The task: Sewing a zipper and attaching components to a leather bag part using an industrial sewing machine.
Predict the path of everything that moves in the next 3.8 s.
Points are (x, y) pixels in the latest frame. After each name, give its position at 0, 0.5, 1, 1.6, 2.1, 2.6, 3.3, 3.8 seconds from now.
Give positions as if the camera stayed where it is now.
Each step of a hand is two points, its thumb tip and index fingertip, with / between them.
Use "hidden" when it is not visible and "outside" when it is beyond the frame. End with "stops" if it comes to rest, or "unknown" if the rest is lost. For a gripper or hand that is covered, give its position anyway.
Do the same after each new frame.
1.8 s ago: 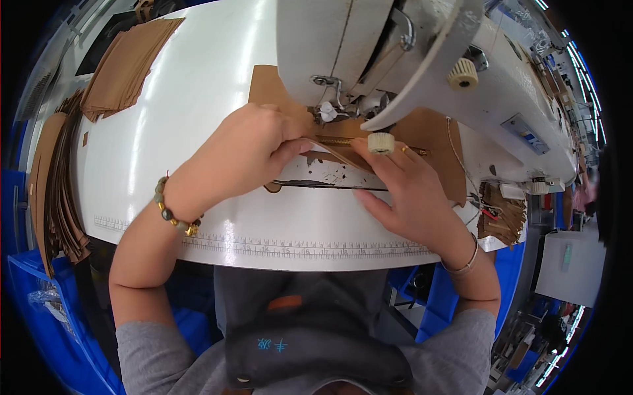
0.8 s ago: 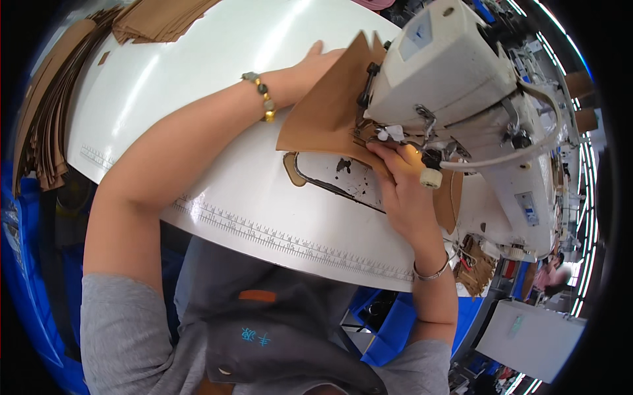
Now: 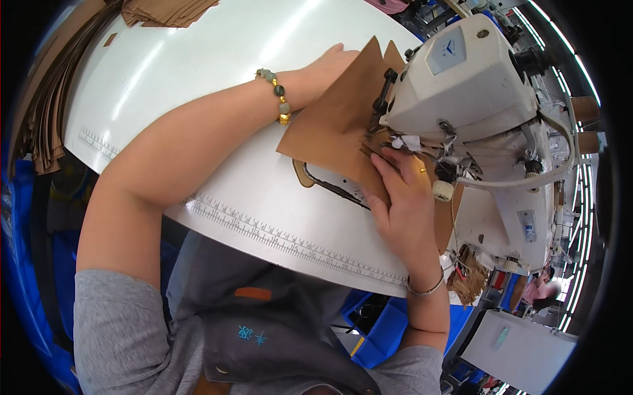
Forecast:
brown leather panel with zipper: (368, 153) (370, 158) (379, 160) (388, 158) (388, 160) (390, 160) (387, 168) (387, 165)
left hand: (361, 92)/(362, 81) (329, 174)/(347, 146) (340, 176)/(357, 146) (349, 180)/(357, 151) (351, 181)/(354, 156) (344, 179)/(357, 149) (334, 175)/(355, 147) (335, 174)/(352, 146)
right hand: (368, 188)/(377, 158) (349, 207)/(370, 160) (365, 215)/(385, 167) (543, 264)/(546, 261) (545, 263)/(541, 260) (538, 285)/(539, 277) (364, 193)/(381, 172) (349, 189)/(369, 168)

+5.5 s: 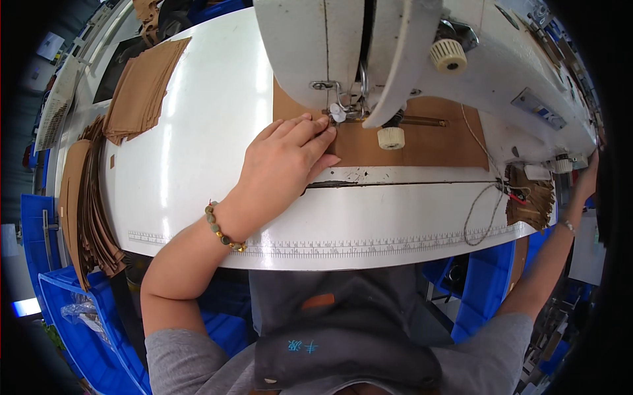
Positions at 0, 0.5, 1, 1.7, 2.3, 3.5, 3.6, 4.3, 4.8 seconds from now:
brown leather panel with zipper: (376, 133) (371, 133) (372, 132) (387, 128) (373, 204) stops
left hand: (332, 159)/(331, 131) (332, 158)/(331, 131) (330, 158)/(328, 131) (412, 168)/(403, 117) (334, 224)/(351, 190) (332, 202)/(330, 148) (331, 200)/(331, 148) (326, 195)/(329, 149) (324, 191)/(330, 149)
right hand: (593, 157)/(590, 148) (595, 155)/(594, 149) (594, 146)/(589, 141) (497, 173)/(499, 168) (395, 182)/(403, 151) (351, 209)/(352, 152) (352, 210)/(352, 152) unknown

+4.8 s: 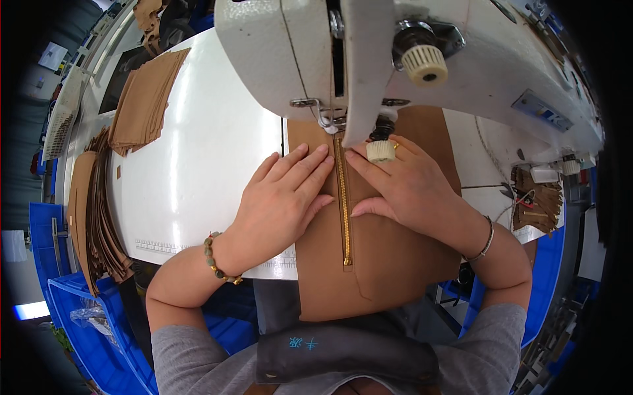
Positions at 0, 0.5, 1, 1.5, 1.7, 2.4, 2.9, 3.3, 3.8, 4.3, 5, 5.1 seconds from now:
brown leather panel with zipper: (370, 211) (372, 211) (370, 213) (357, 240) (349, 251) (347, 251) (347, 249) (348, 247) (346, 249) (341, 253) (342, 257) (344, 258)
red-handled thread snips: (519, 198) (519, 198) (519, 198) (519, 198) (519, 198) (519, 198) (513, 207) (523, 213) hidden (365, 238) (326, 239) (334, 240)
left hand: (324, 200)/(329, 158) (319, 180)/(330, 151) (347, 221)/(353, 172) (329, 292)/(336, 248) (321, 303)/(327, 265) (320, 288)/(320, 260) (323, 287)/(326, 262) (325, 285)/(328, 261) (321, 281)/(328, 262) (314, 191)/(318, 168) (322, 198)/(334, 207) (324, 200)/(333, 209)
right hand: (357, 213)/(357, 159) (529, 157)/(531, 138) unknown

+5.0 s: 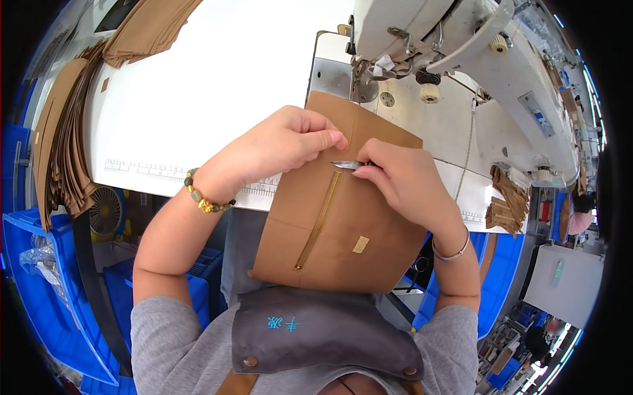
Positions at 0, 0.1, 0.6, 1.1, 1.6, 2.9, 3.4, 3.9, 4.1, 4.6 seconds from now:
brown leather panel with zipper: (341, 202) (343, 204) (347, 205) (348, 204) (351, 230) (328, 241) (332, 267) (346, 266) (347, 265) (350, 261)
red-handled thread snips: (354, 166) (360, 169) (365, 171) (413, 141) (440, 217) (398, 162) (382, 277) (386, 258) (378, 255) (382, 254)
left hand: (340, 136)/(344, 151) (341, 139)/(342, 153) (339, 139)/(336, 152) (322, 111)/(308, 86) (308, 210)/(322, 199) (276, 231)/(299, 219) (289, 256)/(313, 249) (306, 262)/(329, 256) (309, 257)/(332, 250) (313, 255)/(333, 251)
right hand: (357, 172)/(368, 164) (361, 174)/(371, 167) (365, 176)/(370, 169) (385, 158)/(409, 129) (421, 231)/(415, 211) (371, 174)/(377, 126) (385, 255)/(383, 238) (381, 264)/(388, 238) (379, 263)/(382, 242) (396, 266)/(387, 240)

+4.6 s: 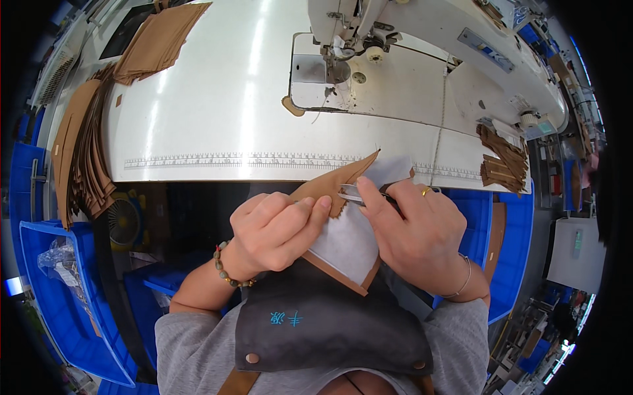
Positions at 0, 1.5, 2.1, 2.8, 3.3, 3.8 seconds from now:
brown leather panel with zipper: (344, 219) (336, 218) (341, 223) (303, 249) (333, 145) (267, 153)
red-handled thread snips: (364, 196) (361, 200) (378, 221) (347, 160) (355, 130) (362, 102)
left hand: (307, 214)/(321, 202) (313, 213)/(323, 206) (319, 219)/(330, 212) (272, 198)/(278, 189) (320, 261)/(263, 125) (217, 142)/(230, 133)
right hand: (385, 214)/(368, 185) (379, 212)/(367, 192) (377, 211)/(358, 180) (326, 182)/(325, 189) (324, 108)/(312, 108) (330, 114)/(322, 112)

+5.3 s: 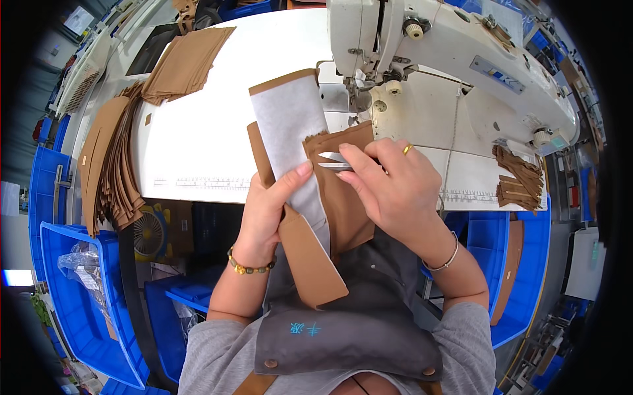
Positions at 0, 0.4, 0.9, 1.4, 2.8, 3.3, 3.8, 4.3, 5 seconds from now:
brown leather panel with zipper: (307, 188) (307, 188) (314, 193) (311, 191) (314, 194) (313, 194) (313, 195) (301, 191) (318, 194)
red-handled thread snips: (342, 162) (342, 164) (335, 171) (344, 168) (344, 165) (340, 168) (373, 171) (328, 249) (361, 185)
left hand: (305, 164)/(305, 144) (306, 169)/(306, 147) (315, 177)/(313, 155) (313, 175)/(310, 152) (317, 177)/(315, 155) (315, 181)/(313, 156) (314, 177)/(311, 154) (295, 170)/(294, 150) (330, 193)/(330, 166)
right hand: (347, 174)/(350, 151) (360, 176)/(349, 153) (356, 181)/(342, 160) (366, 176)/(354, 156) (368, 173)/(354, 156) (348, 178)/(346, 159) (353, 175)/(362, 156) (340, 236)/(339, 228) (359, 179)/(342, 164)

